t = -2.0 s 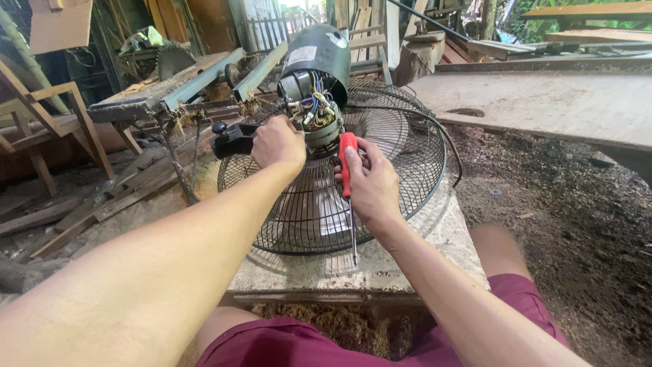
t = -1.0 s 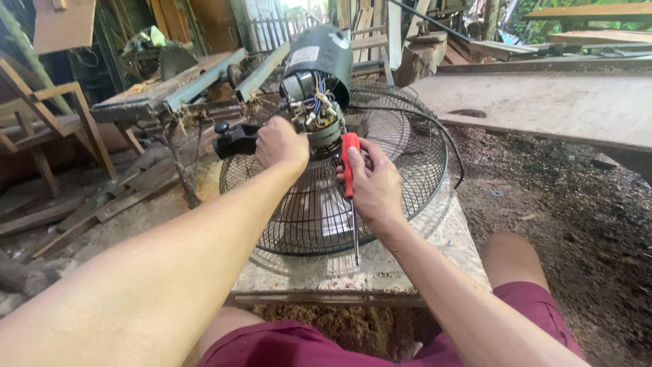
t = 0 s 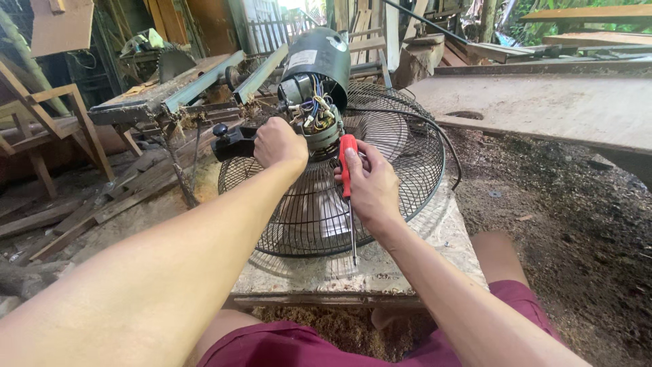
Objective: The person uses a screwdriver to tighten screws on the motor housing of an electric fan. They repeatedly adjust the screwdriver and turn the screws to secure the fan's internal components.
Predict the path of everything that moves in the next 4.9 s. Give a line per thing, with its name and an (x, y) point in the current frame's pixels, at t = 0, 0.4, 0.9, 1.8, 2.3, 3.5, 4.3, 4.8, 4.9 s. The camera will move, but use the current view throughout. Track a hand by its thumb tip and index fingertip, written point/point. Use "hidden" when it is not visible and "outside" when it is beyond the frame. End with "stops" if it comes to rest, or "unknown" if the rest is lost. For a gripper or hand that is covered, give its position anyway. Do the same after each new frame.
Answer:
red-handled screwdriver: (346, 194) (347, 193) (344, 184) (348, 177) stops
right hand: (349, 150)/(349, 143) (347, 149)/(348, 142) (345, 141)/(347, 134) (349, 131)/(334, 137) stops

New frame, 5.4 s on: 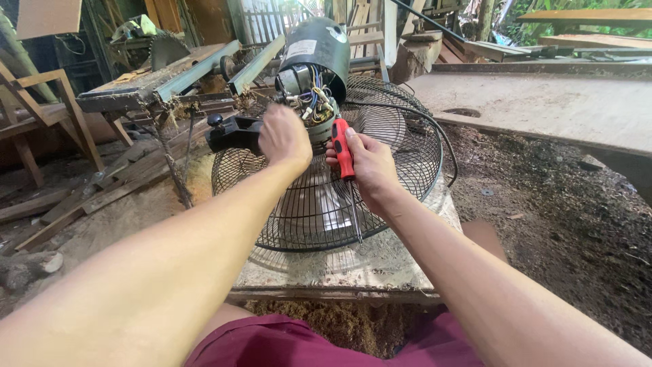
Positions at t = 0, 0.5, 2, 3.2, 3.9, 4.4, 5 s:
red-handled screwdriver: (347, 174) (346, 175) (359, 164) (361, 164) (363, 167) (362, 167) (364, 46)
left hand: (276, 106)/(285, 118) (280, 119)/(275, 125) (311, 162)/(322, 162) (317, 158)/(321, 161) (311, 154)/(323, 157) (318, 151)/(323, 149) (314, 128)/(316, 128)
right hand: (351, 128)/(333, 137) (351, 128)/(332, 137) (353, 117)/(351, 121) (366, 116)/(361, 125) (369, 120)/(363, 129) (372, 116)/(365, 125) outside/(367, 2)

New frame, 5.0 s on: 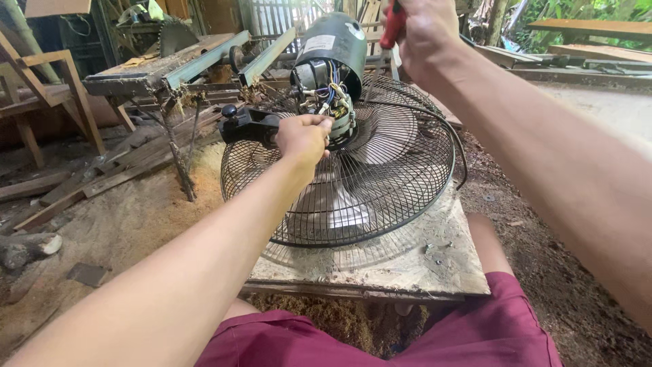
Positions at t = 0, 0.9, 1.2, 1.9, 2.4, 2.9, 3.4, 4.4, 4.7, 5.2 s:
red-handled screwdriver: (387, 44) (366, 54) (366, 55) (362, 59) (365, 57) (357, 71) (354, 64) (356, 64) (356, 64) (349, 68)
left hand: (329, 123)/(331, 123) (340, 122)/(343, 125) (340, 123)/(343, 125) (347, 121)/(350, 125) (347, 122)/(352, 124) (345, 122)/(348, 125) (342, 131)/(348, 132) (341, 134)/(345, 135) (340, 135)/(344, 136) (340, 130)/(346, 131)
right hand: outside outside/(369, 14) (367, 1)/(369, 15) (363, 6)/(367, 17) (367, 3)/(373, 9) (348, 35)/(352, 7) (346, 31)/(352, 2) (349, 29)/(355, 5) (350, 33)/(357, 12) (333, 37)/outside

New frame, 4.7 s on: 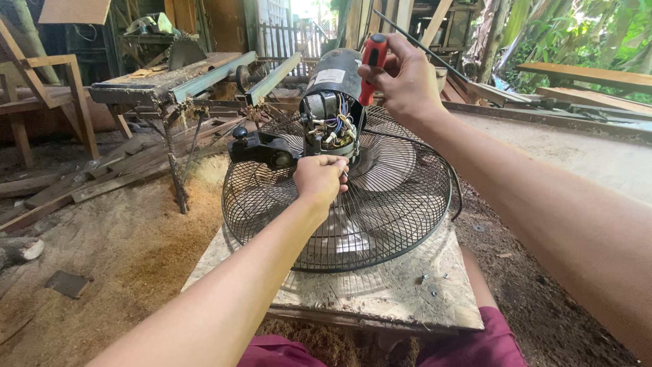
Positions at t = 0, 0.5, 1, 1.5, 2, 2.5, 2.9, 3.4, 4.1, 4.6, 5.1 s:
right hand: (363, 72)/(370, 53) (347, 74)/(361, 38) (355, 65)/(364, 25) (374, 72)/(367, 38) (366, 60)/(381, 33) (369, 61)/(382, 29) (366, 60)/(374, 30) (357, 67)/(356, 35) (349, 74)/(345, 37) (358, 79)/(351, 39) (355, 80)/(347, 38)

